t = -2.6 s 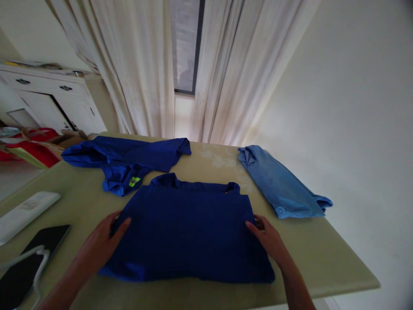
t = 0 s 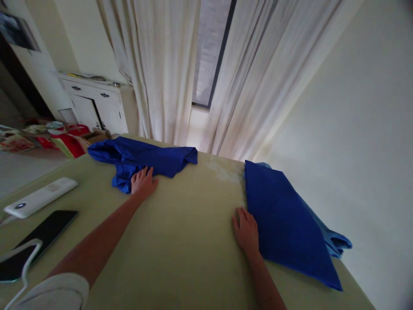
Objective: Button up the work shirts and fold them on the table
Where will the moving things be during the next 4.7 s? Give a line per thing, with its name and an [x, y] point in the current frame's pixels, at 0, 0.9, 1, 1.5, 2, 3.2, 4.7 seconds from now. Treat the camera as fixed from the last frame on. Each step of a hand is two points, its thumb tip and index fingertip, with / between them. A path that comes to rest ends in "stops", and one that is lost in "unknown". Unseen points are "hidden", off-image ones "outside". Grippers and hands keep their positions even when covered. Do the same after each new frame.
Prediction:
blue work shirt with reflective stripe: [141, 158] [164, 234] [160, 238] [155, 234] [159, 233] [178, 264] [181, 249]
left hand: [159, 179]/[156, 168] [143, 199]/[145, 201] [154, 196]/[153, 199] [193, 208]/[194, 201] [191, 283]/[210, 280] [185, 192]/[187, 190] [196, 195]/[200, 188]
right hand: [235, 218]/[238, 210] [217, 228]/[218, 214] [195, 246]/[196, 224] [161, 255]/[164, 238] [243, 265]/[236, 234] [222, 217]/[221, 209] [214, 182]/[215, 177]

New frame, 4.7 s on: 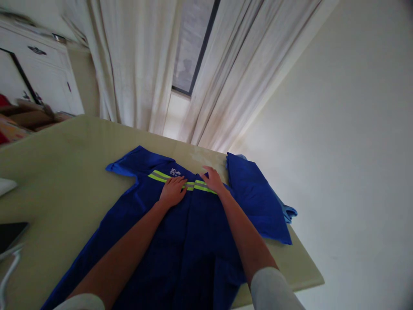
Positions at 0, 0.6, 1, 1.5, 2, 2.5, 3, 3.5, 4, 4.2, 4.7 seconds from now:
blue work shirt with reflective stripe: [174, 241] [177, 240] [176, 240] [173, 242] [168, 256] [167, 254] [172, 243] [172, 237] [170, 229] [167, 229] [160, 216]
left hand: [186, 188]/[188, 181] [181, 184]/[184, 178] [180, 185]/[183, 182] [180, 174]/[183, 168] [172, 202]/[183, 187] [179, 190]/[182, 189] [178, 186]/[184, 180] [165, 180]/[162, 169] [153, 169]/[144, 168] [151, 174]/[138, 167] [143, 158]/[133, 151]
right hand: [203, 174]/[203, 169] [233, 176]/[237, 181] [217, 178]/[217, 173] [193, 207]/[192, 201] [220, 198]/[232, 197] [200, 210]/[198, 198] [219, 187]/[215, 183] [203, 182]/[205, 192] [207, 178]/[208, 173] [189, 195]/[188, 191] [191, 176]/[196, 168]

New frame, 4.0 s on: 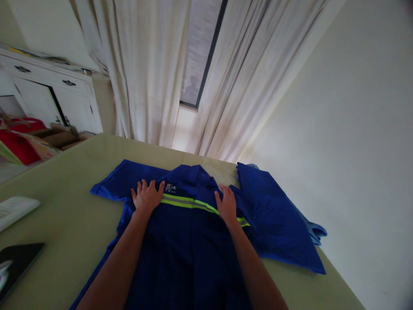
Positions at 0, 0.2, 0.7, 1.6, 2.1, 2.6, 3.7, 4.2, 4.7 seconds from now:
blue work shirt with reflective stripe: [181, 250] [177, 249] [171, 234] [166, 250] [168, 257] [170, 247] [173, 245] [175, 238] [173, 245]
left hand: [163, 183]/[154, 182] [161, 188]/[148, 181] [153, 172]/[144, 165] [197, 273]/[204, 248] [243, 294]/[242, 259] unknown
right hand: [218, 191]/[219, 186] [200, 211]/[198, 206] [201, 189]/[206, 180] [242, 307]/outside [260, 221]/[253, 219] [246, 186]/[246, 190] [263, 198]/[264, 195] [203, 167]/[208, 164] [206, 192]/[200, 188]

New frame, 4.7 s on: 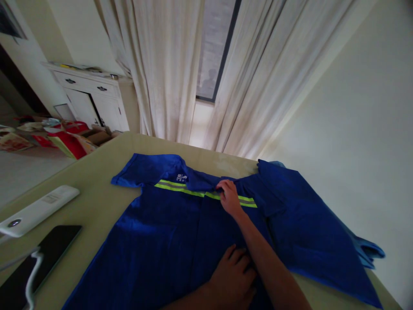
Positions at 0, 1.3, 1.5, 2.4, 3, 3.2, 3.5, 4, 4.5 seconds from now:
blue work shirt with reflective stripe: [187, 241] [183, 253] [184, 253] [181, 260] [185, 262] [182, 263] [182, 266] [188, 251] [186, 249]
left hand: [257, 294]/[256, 274] [136, 170]/[126, 171] [143, 165]/[143, 163] [135, 190]/[144, 179] [142, 202]/[155, 194] [118, 210]/[128, 208] [158, 199]/[168, 193] [191, 172]/[192, 170] [193, 190]/[189, 178]
right hand: [222, 190]/[215, 186] [213, 203]/[209, 196] [214, 202]/[209, 196] [214, 201]/[210, 196] [214, 202]/[210, 196] [214, 201]/[210, 197] [214, 202]/[210, 197] [213, 202]/[210, 197] [217, 199]/[215, 192]

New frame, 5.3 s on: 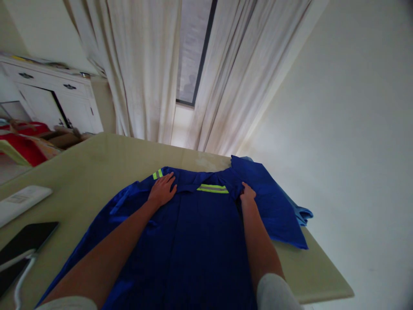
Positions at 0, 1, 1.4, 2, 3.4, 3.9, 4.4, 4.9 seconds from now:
blue work shirt with reflective stripe: [174, 239] [168, 249] [171, 245] [180, 239] [177, 244] [176, 241] [179, 238] [180, 237]
left hand: [175, 185]/[175, 177] [198, 182]/[193, 183] [205, 175]/[202, 176] [213, 179]/[213, 183] [219, 179]/[224, 189] [205, 180]/[209, 171] [205, 178]/[202, 175] [208, 169]/[205, 174]
right hand: [246, 176]/[246, 177] [207, 228]/[200, 216] [227, 206]/[226, 195] [213, 208]/[220, 191] [238, 199]/[234, 198] [247, 203]/[238, 202] [251, 202]/[243, 201] [239, 201]/[237, 198]

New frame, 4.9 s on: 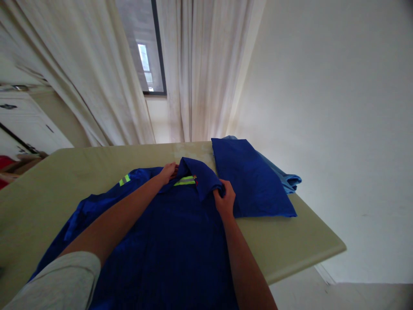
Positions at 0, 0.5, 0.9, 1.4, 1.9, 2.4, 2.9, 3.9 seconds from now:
blue work shirt with reflective stripe: [158, 241] [158, 242] [155, 244] [153, 245] [154, 245] [154, 244] [154, 244] [148, 267]
left hand: [183, 161]/[182, 166] [191, 163]/[188, 165] [184, 171]/[182, 170] [185, 177]/[183, 173] [190, 175]/[187, 177] [187, 173]/[185, 177] [188, 171]/[189, 172] [161, 215]/[162, 203]
right hand: [217, 187]/[216, 184] [226, 185]/[221, 186] [226, 184]/[222, 184] [228, 183]/[224, 183] [222, 185]/[221, 184] [215, 191]/[212, 189] [219, 189]/[215, 189] [197, 199]/[197, 187]

